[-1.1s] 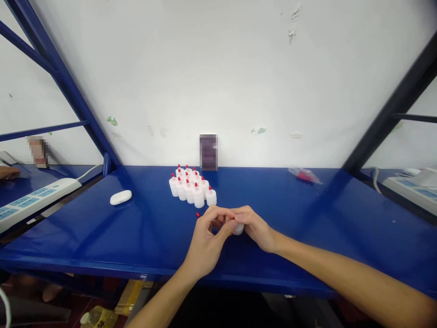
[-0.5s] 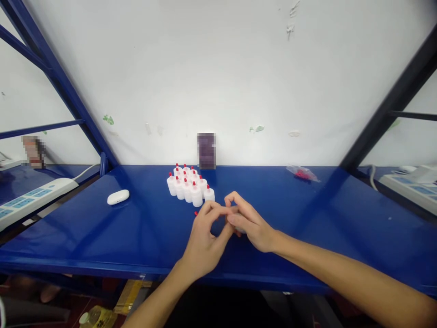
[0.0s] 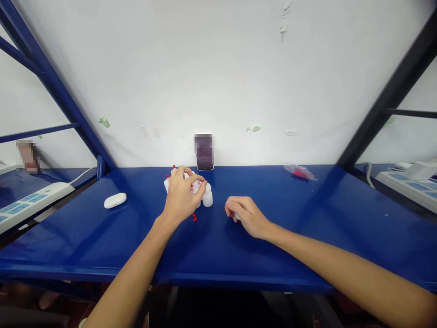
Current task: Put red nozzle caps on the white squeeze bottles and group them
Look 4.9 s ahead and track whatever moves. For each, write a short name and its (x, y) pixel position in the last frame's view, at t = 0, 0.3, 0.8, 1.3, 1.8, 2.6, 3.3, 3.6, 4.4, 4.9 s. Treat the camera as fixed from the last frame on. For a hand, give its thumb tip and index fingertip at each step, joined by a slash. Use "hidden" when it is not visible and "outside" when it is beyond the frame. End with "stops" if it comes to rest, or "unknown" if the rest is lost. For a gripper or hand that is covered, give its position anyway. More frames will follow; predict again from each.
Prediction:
white nozzle lid: (236, 216) (235, 215) (232, 214) (232, 233) (238, 226) (225, 203) (217, 209) stops
white nozzle lid: hidden hidden hidden hidden hidden hidden (247, 219) (244, 221) (236, 226) (241, 206)
small red nozzle cap: (194, 215) (194, 215) hidden hidden hidden (228, 194) (217, 202) stops
small red nozzle cap: (195, 220) (195, 220) hidden hidden hidden hidden (222, 221) hidden hidden hidden
left hand: (205, 181)/(205, 181) (196, 187)/(197, 186) (195, 218)/(194, 222) (230, 223)/(232, 224) (215, 219)/(221, 208) (197, 216)/(201, 219) (223, 225)/(226, 218) (235, 231)/(240, 231) (233, 230)/(235, 230) (231, 285)/(220, 275)
right hand: (228, 202)/(232, 219) (227, 204)/(228, 214) (230, 211)/(224, 217) (228, 220)/(222, 227) (227, 214)/(215, 209) (223, 195)/(220, 202) (238, 207)/(229, 213) (228, 208)/(217, 220) (233, 232)/(219, 217) (235, 211)/(234, 198)

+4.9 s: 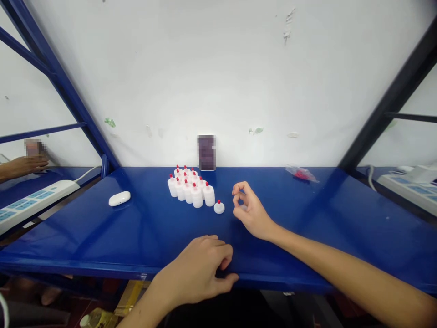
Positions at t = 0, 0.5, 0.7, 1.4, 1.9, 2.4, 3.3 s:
white nozzle lid: (242, 206) (241, 208) (240, 209) (233, 196) (220, 202) stops
small red nozzle cap: hidden hidden hidden (231, 192) (218, 197) (217, 200) (222, 198)
left hand: (232, 282)/(222, 273) (266, 293)/(247, 285) (261, 315)/(245, 316) (220, 241)/(216, 237) (200, 222)/(200, 219) stops
right hand: (237, 211)/(236, 198) (235, 210)/(229, 203) (235, 210)/(228, 204) (228, 195)/(222, 194) (214, 201)/(213, 203) (216, 202)/(215, 203) (228, 197)/(232, 200)

